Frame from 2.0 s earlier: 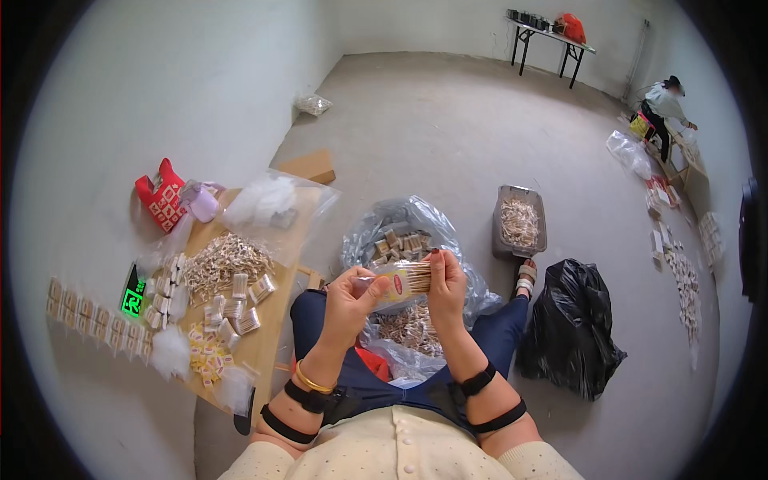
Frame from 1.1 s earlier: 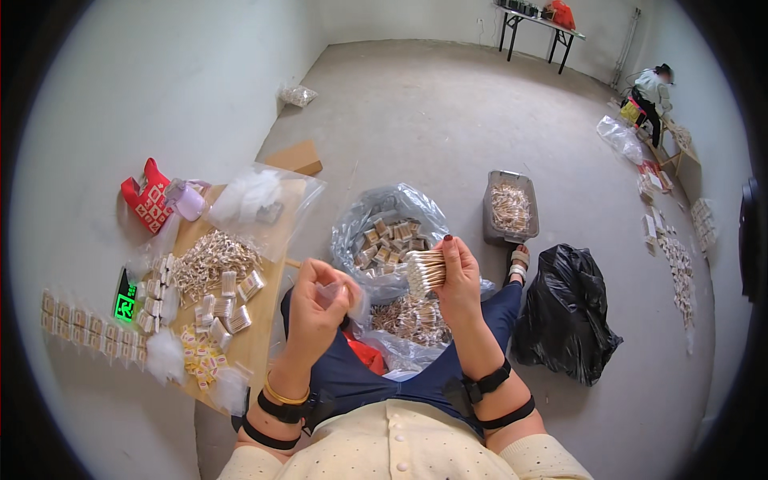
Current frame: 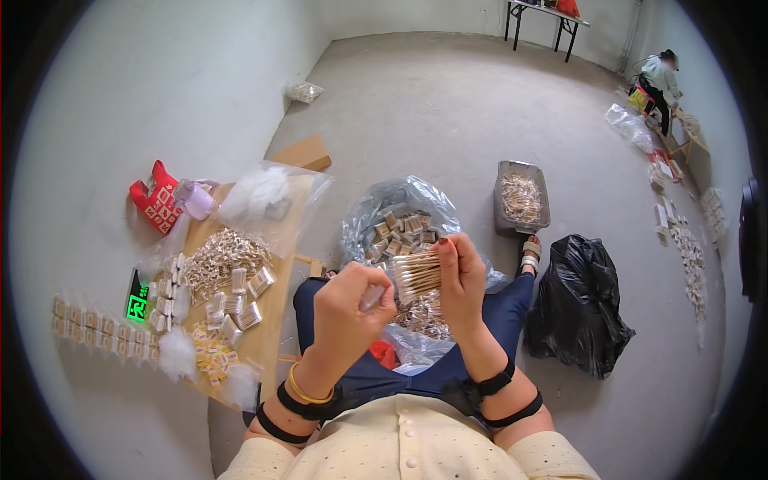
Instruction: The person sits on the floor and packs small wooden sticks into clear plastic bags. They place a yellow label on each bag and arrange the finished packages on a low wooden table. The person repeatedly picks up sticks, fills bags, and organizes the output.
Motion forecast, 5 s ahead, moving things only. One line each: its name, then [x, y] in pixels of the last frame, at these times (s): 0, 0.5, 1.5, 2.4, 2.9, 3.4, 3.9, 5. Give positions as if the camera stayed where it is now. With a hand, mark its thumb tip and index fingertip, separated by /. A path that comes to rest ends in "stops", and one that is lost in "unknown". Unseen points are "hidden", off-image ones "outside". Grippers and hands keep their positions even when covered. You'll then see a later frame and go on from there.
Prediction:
small clear plastic bag: [372, 296] [281, 319] [311, 303] [272, 331] [235, 387] [242, 386] [255, 378] hidden
yellow paper label: hidden hidden [313, 304] [277, 330] [231, 345] [232, 357] [232, 357] hidden
bundle of wooden cotton swabs: [229, 331] [229, 331] [229, 331] [229, 331] [229, 331] [229, 331] [229, 331] [227, 365]
small clear plastic bag: [229, 331] [229, 331] [229, 331] [229, 331] [229, 331] [229, 331] [229, 331] [226, 363]
left hand: [386, 290]/[381, 284] [290, 315]/[286, 317] [299, 298]/[304, 284] [264, 328]/[260, 312] [236, 388]/[229, 384] [227, 395]/[220, 397] [273, 377]/[247, 369] [233, 365]/[215, 358]
right hand: [445, 242]/[438, 252] [454, 243]/[446, 257] [335, 303]/[331, 301] [287, 325]/[289, 323] [232, 342]/[243, 342] [252, 369]/[258, 367] [251, 340]/[234, 335] [236, 341]/[237, 344]

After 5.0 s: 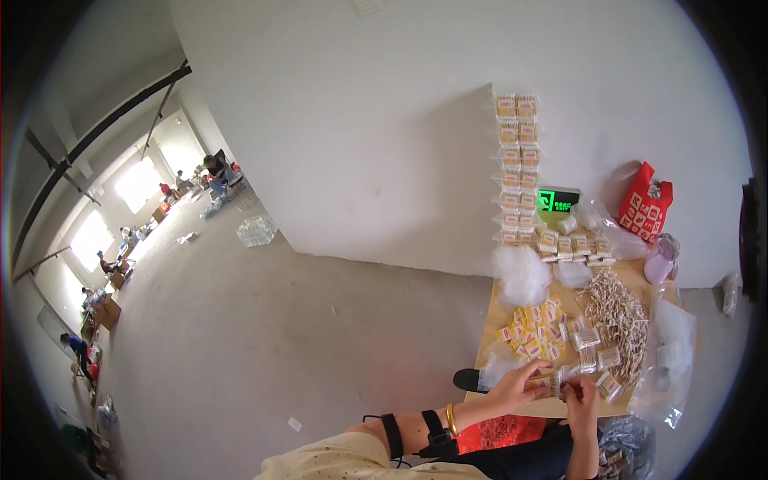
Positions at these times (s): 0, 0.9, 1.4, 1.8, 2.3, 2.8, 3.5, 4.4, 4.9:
bundle of wooden cotton swabs: [546, 384] hidden hidden [597, 414] [609, 441] [624, 469] outside outside outside
small clear plastic bag: [548, 384] [577, 399] [581, 415] [597, 414] [609, 441] [624, 467] outside [627, 469] [525, 369]
yellow paper label: hidden hidden hidden hidden [608, 441] [621, 469] outside outside outside
left hand: [546, 391]/[550, 363] [570, 403]/[561, 403] [571, 420]/[561, 414] [579, 389]/[580, 396] [615, 417]/[617, 413] [635, 446]/[621, 448] [633, 470]/[626, 464] [637, 448]/[629, 446] [522, 355]/[519, 349]
right hand: [567, 387]/[564, 387] [566, 411]/[574, 413] [599, 415]/[601, 415] [616, 421]/[614, 422] [635, 435]/[626, 434] [643, 471]/[635, 466] outside unknown

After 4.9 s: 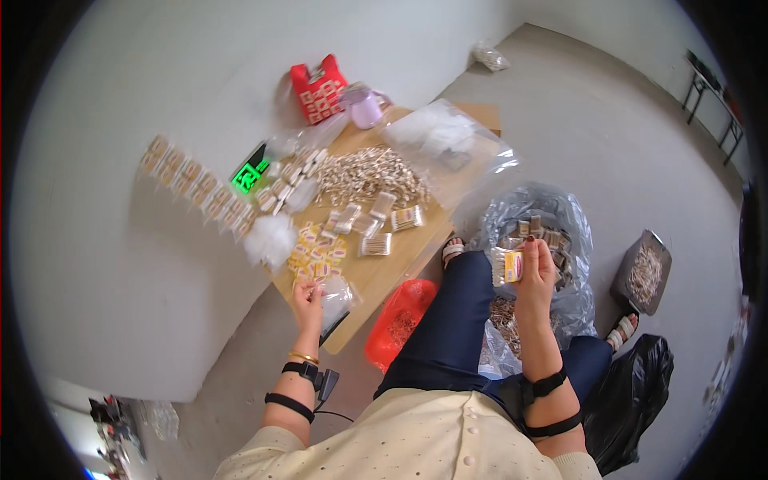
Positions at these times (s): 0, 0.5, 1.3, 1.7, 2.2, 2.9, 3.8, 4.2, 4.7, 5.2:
bundle of wooden cotton swabs: [508, 265] [482, 270] [480, 276] [539, 297] hidden hidden hidden hidden hidden hidden
yellow paper label: [512, 265] [486, 269] [478, 276] [450, 266] [312, 292] hidden hidden hidden hidden hidden
bundle of wooden cotton swabs: [376, 244] [376, 244] [376, 244] [376, 244] [376, 244] hidden [422, 245] [494, 247] [517, 243] [513, 265]
small clear plastic bag: [376, 244] [376, 244] [376, 244] [376, 244] [376, 244] hidden [425, 245] [494, 247] [516, 244] [513, 265]
left hand: [320, 284]/[314, 284] [359, 305]/[333, 286] [481, 280]/[472, 264] [445, 263]/[436, 261] [315, 291]/[308, 288] [390, 263]/[385, 243] [420, 248]/[420, 237] [468, 247]/[455, 222] [496, 268]/[489, 261] [487, 259]/[484, 253]
right hand: [533, 239]/[522, 252] [501, 239]/[494, 254] [498, 251]/[497, 260] [557, 279]/[552, 286] [560, 312]/[563, 317] [514, 306]/[515, 308] [507, 272]/[505, 273] [508, 260]/[504, 261] [500, 281]/[506, 275] [529, 272]/[526, 272]

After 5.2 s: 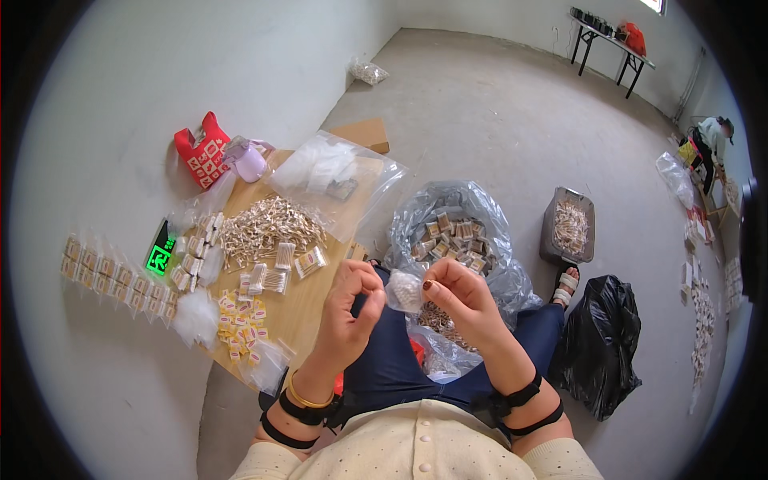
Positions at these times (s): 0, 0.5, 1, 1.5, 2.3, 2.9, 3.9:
bundle of wooden cotton swabs: [406, 290] [393, 280] [404, 270] [408, 271] [427, 269] [445, 272] hidden
small clear plastic bag: [406, 290] [396, 279] [402, 269] [403, 271] [397, 272] [402, 277] [287, 315]
yellow paper label: hidden [386, 282] [409, 270] [411, 272] [418, 269] hidden hidden
left hand: [380, 291]/[378, 284] [357, 261]/[375, 279] [378, 243]/[369, 258] [376, 242]/[370, 250] [405, 265]/[393, 267] [412, 278]/[397, 280] [279, 319]/[276, 317]
right hand: [428, 288]/[426, 288] [432, 257]/[421, 255] [436, 240]/[426, 249] [439, 242]/[423, 253] [453, 238]/[444, 247] [468, 245]/[462, 250] [512, 311]/[515, 312]

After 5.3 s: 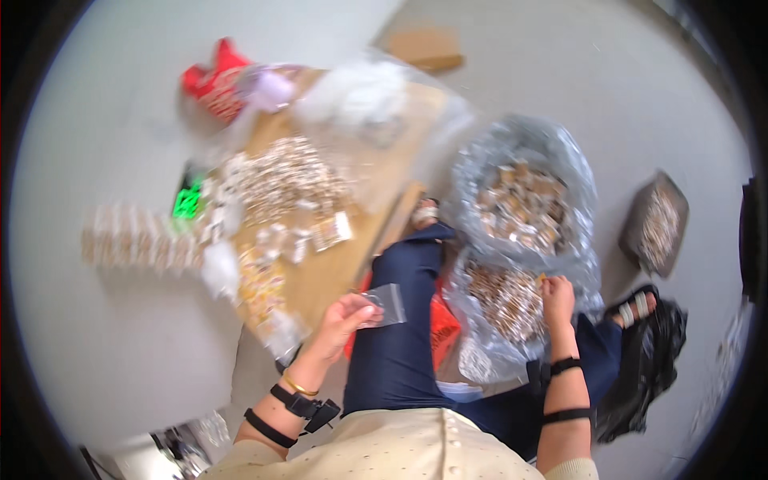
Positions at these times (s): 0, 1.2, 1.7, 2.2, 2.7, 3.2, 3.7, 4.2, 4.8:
small clear plastic bag: [384, 305] [300, 327] [306, 326] [306, 326] [306, 326] hidden hidden hidden hidden
yellow paper label: [542, 278] [275, 327] [276, 324] hidden hidden hidden hidden hidden hidden
clear packet of cotton swabs: [276, 239] [276, 239] [276, 239] [276, 239] [270, 240] [331, 309] [439, 336] [492, 362] [495, 298]
left hand: [369, 308]/[370, 306] [307, 338]/[274, 329] [310, 338]/[275, 329] [300, 339]/[276, 327] [283, 327]/[261, 310] [331, 307]/[329, 292] [433, 336]/[420, 341] [472, 350]/[468, 336] [489, 267]/[491, 286]
right hand: [546, 282]/[546, 284] [285, 314]/[277, 309] [286, 316]/[283, 313] [284, 278]/[275, 266] [273, 237]/[265, 228] [358, 301]/[361, 297] [431, 350]/[443, 350] [498, 366]/[497, 360] [548, 314]/[547, 310]

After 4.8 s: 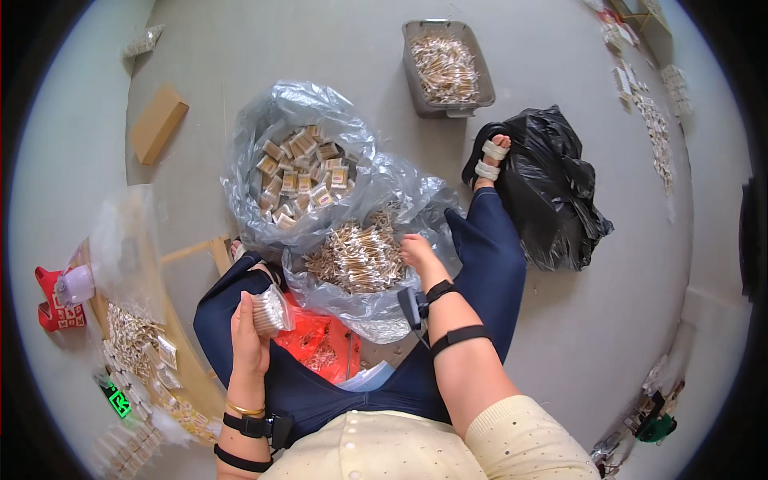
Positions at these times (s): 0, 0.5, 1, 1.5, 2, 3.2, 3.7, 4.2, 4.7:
clear packet of cotton swabs: [270, 312] [277, 300] [278, 310] [271, 345] [260, 359] [235, 415] [221, 426] [232, 417] [242, 423]
large clear plastic bag of loose swabs: [362, 262] [360, 263] [364, 259] [362, 263] [363, 269] [307, 460] stops
left hand: [242, 295]/[264, 302] [254, 282]/[269, 294] [254, 290]/[269, 304] [239, 324]/[259, 332] [225, 340]/[247, 345] [193, 406]/[227, 390] [181, 410]/[199, 404] [176, 421]/[201, 415] [233, 433]/[240, 406]
right hand: [394, 239]/[393, 236] [398, 227]/[393, 213] [432, 221]/[432, 221] [443, 209]/[441, 205] [481, 191]/[479, 182] [235, 409]/[237, 386] [216, 417]/[225, 395] [239, 371]/[245, 372] [243, 396]/[251, 390]

